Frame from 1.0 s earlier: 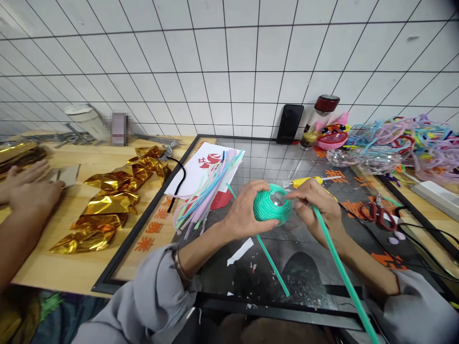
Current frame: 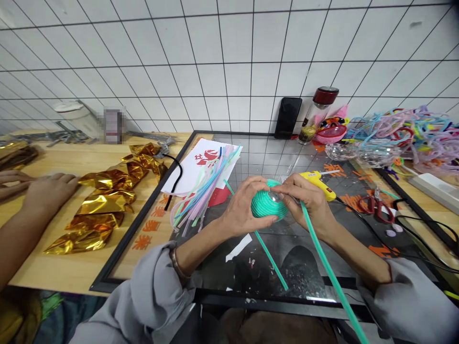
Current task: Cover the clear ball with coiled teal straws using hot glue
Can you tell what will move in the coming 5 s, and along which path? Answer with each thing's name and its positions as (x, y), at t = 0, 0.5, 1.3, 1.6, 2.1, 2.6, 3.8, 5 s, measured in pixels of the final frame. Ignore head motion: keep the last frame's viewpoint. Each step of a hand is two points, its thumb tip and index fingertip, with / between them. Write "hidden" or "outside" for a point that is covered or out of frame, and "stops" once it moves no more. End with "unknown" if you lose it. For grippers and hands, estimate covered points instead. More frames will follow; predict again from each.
long teal fuzzy straw: (325, 263) (325, 265) (368, 250) (361, 261) (331, 260) (336, 256) (324, 256) (255, 264)
left hand: (276, 219)/(272, 191) (274, 217)/(271, 192) (275, 218)/(267, 187) (274, 217)/(269, 190) (274, 216)/(270, 192) (272, 212)/(267, 190) (277, 218)/(268, 192) (288, 221)/(271, 188)
right hand: (281, 193)/(268, 192) (279, 193)/(267, 191) (299, 195)/(294, 196) (288, 201)/(283, 204) (281, 194)/(270, 190) (288, 194)/(276, 187) (278, 186)/(283, 195) (281, 205)/(274, 205)

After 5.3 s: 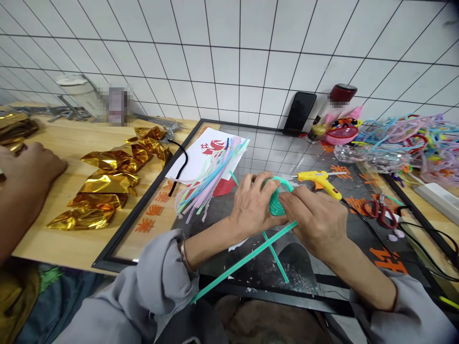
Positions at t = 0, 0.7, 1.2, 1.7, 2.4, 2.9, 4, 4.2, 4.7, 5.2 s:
long teal fuzzy straw: (255, 253) (257, 245) (254, 255) (267, 261) (271, 260) (277, 262) (300, 241) (340, 246) (295, 195) hidden
left hand: (296, 217)/(279, 186) (293, 211)/(279, 185) (295, 214)/(279, 186) (279, 213)/(282, 184) (280, 213)/(281, 193) (280, 213)/(281, 195) (275, 208)/(280, 191) stops
right hand: (287, 199)/(281, 200) (286, 195)/(281, 196) (284, 196)/(278, 200) (283, 194)/(279, 199) (285, 193)/(278, 197) (285, 194)/(280, 198) (317, 197)/(304, 182) (328, 185)/(322, 181) (302, 203)/(293, 201) (296, 203)/(287, 200)

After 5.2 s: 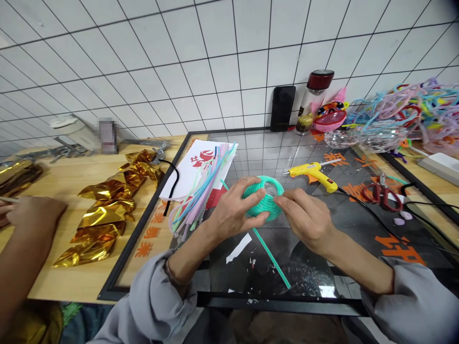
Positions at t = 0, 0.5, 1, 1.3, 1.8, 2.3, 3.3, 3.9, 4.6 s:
long teal fuzzy straw: hidden hidden hidden hidden hidden hidden (368, 284) (362, 284) (359, 283)
left hand: (266, 211)/(267, 195) (266, 210)/(266, 198) (266, 210)/(265, 200) (264, 209)/(265, 199) (265, 209)/(266, 200) (267, 211)/(267, 197) (262, 214)/(268, 192) (263, 214)/(269, 189) (266, 220)/(268, 193)

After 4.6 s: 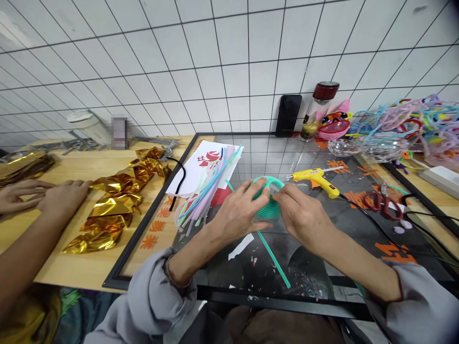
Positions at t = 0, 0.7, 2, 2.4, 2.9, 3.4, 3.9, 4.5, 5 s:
long teal fuzzy straw: (358, 283) (354, 282) (322, 173) (299, 162) (279, 163) (268, 161) (290, 158) (287, 167) (284, 168)
left hand: (269, 221)/(272, 194) (267, 212)/(272, 194) (264, 218)/(274, 188) (264, 222)/(275, 190) (264, 224)/(276, 193) stops
right hand: (284, 201)/(272, 201) (281, 200)/(268, 200) (297, 193)/(283, 197) (294, 194)/(280, 196) (280, 205)/(276, 196) (278, 203)/(274, 196) (277, 202)/(272, 194) (276, 201)/(264, 193) (274, 201)/(264, 196)

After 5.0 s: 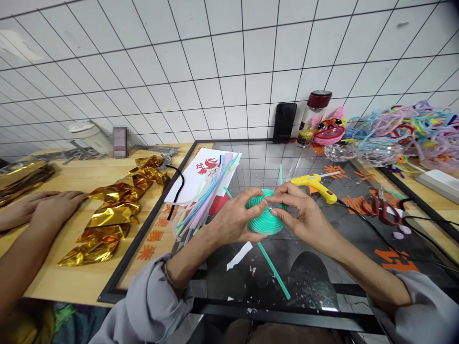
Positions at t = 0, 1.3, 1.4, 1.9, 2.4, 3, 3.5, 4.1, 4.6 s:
left hand: (265, 234)/(273, 202) (267, 232)/(274, 206) (265, 228)/(272, 207) (265, 223)/(271, 208) (265, 224)/(270, 208) (265, 224)/(268, 209) (267, 225)/(269, 208) stops

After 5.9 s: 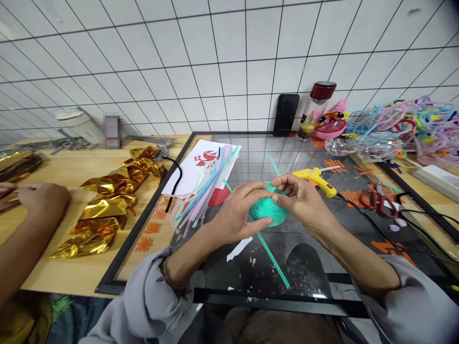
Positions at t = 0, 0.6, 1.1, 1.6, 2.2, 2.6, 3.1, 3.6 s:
long teal fuzzy straw: (275, 166) (274, 167) (274, 167) (282, 170) (290, 189) (292, 194) (276, 205) (274, 278)
left hand: (272, 221)/(275, 197) (270, 221)/(273, 197) (270, 220)/(273, 198) (275, 228)/(271, 198) (260, 217)/(268, 193) (260, 218)/(266, 193) (267, 225)/(270, 193) (263, 219)/(267, 192)
right hand: (271, 196)/(272, 186) (270, 196)/(271, 185) (273, 189)/(271, 187) (286, 180)/(282, 180) (295, 184)/(283, 182) (286, 198)/(283, 198) (275, 226)/(266, 218) (280, 267)/(264, 256)

